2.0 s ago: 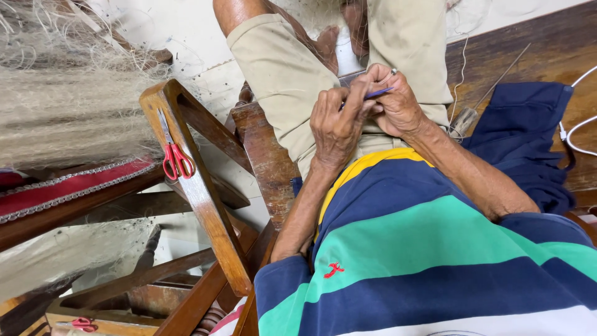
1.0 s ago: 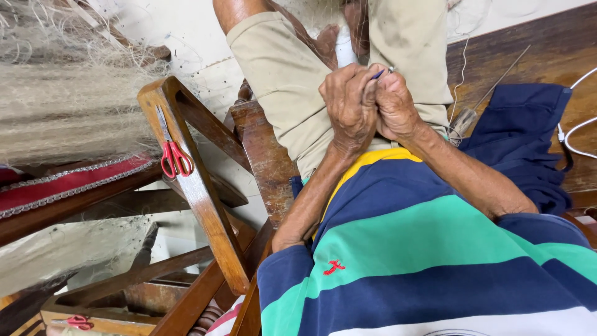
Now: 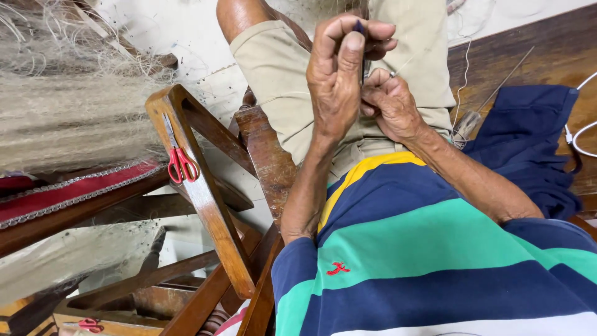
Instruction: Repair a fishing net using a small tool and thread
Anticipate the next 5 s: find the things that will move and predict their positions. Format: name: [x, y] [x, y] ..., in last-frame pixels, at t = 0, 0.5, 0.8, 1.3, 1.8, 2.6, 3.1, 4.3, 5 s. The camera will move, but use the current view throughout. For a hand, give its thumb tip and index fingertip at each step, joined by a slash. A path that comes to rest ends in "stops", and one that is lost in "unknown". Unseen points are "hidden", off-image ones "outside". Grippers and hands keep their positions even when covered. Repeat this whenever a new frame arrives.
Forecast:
blue netting needle: [361, 52] [372, 60] [374, 58] [359, 55] [289, 66] [318, 93] [337, 92] [347, 143] [353, 148]
left hand: [355, 39]/[363, 26] [369, 47]/[375, 30] [370, 47]/[375, 28] [346, 40]/[353, 25] [261, 58]/[264, 49] [295, 84]/[299, 72] [313, 88]/[319, 74] [326, 134]/[332, 127] [333, 137]/[340, 130]
right hand: [360, 92]/[369, 92] [366, 92]/[369, 96] [364, 94]/[367, 95] [363, 91]/[364, 95] [365, 89]/[368, 94] [364, 89]/[366, 93] [365, 97]/[369, 93] [375, 74]/[374, 82] [374, 77]/[372, 86]

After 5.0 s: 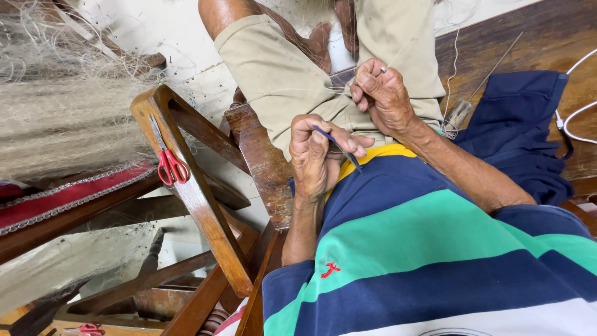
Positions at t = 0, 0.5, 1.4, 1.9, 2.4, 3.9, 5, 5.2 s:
blue netting needle: [340, 147] [307, 126] [304, 109] [288, 114] [285, 117] [250, 49] [291, 125] [290, 132]
clear nylon thread: [340, 89] [334, 85] [340, 77] [342, 73] [340, 65] hidden [398, 79] [394, 84]
left hand: [319, 137]/[326, 130] [283, 116]/[290, 110] [291, 82]/[303, 80] [276, 88]/[290, 86] [271, 90]/[285, 88] [234, 20]/[244, 12] [284, 98]/[295, 99] [285, 103]/[296, 103]
right hand: [360, 74]/[359, 83] [364, 68]/[356, 72] [372, 58]/[341, 54] [375, 54]/[347, 63] [394, 33]/[390, 21] unknown

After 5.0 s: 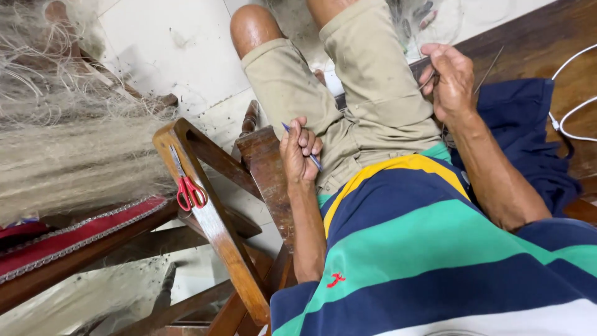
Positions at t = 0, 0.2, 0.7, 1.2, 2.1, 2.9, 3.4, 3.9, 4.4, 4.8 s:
blue netting needle: [302, 147] [302, 153] [305, 150] [304, 154] [307, 151] [319, 163] [326, 161] [311, 148] [315, 149] [317, 148]
clear nylon thread: [396, 97] [394, 102] [397, 106] [359, 119] [359, 122] stops
left hand: [295, 123]/[304, 123] [296, 127]/[305, 127] [301, 127]/[310, 124] [298, 127]/[308, 124] [298, 126]/[309, 122] [305, 141]/[318, 133] [306, 142]/[323, 134] [284, 132]/[301, 121] [287, 132]/[306, 122] [291, 129]/[309, 120]
right hand: [433, 52]/[422, 51] [435, 51]/[425, 51] [423, 98]/[422, 102] [371, 122]/[358, 114] [365, 121]/[360, 120] [366, 118]/[366, 117] [362, 120]/[361, 118] [360, 125]/[359, 123] stops

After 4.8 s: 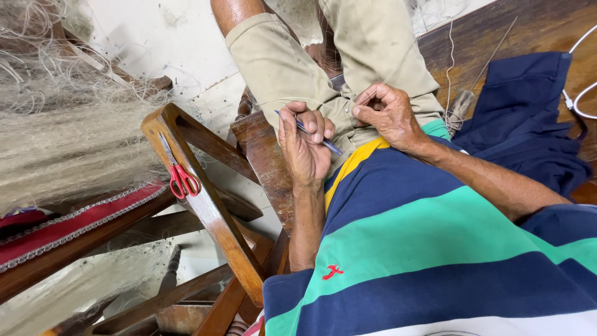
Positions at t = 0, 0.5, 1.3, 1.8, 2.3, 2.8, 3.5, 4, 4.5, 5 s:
blue netting needle: [310, 133] [303, 129] [315, 116] [305, 111] [307, 102] [321, 116] [329, 119] [338, 118] [337, 119] [342, 117]
left hand: [282, 113]/[301, 103] [264, 116]/[283, 99] [298, 104]/[304, 91] [284, 104]/[288, 84] [307, 105]/[307, 92] [319, 122]/[320, 108] [332, 120]/[333, 107] [337, 122]/[342, 113] [337, 123]/[340, 112] [339, 122]/[339, 119]

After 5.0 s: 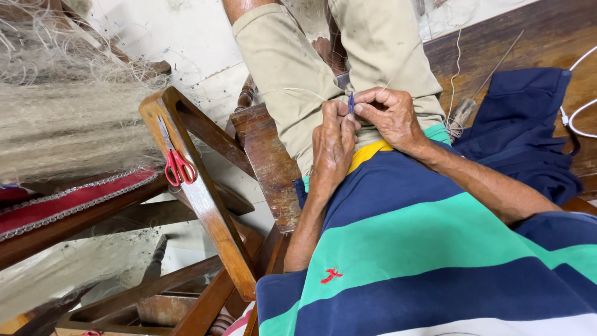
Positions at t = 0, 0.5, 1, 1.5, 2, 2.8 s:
blue netting needle: [351, 112] [353, 129] [356, 136] [355, 132] [353, 124] [351, 120]

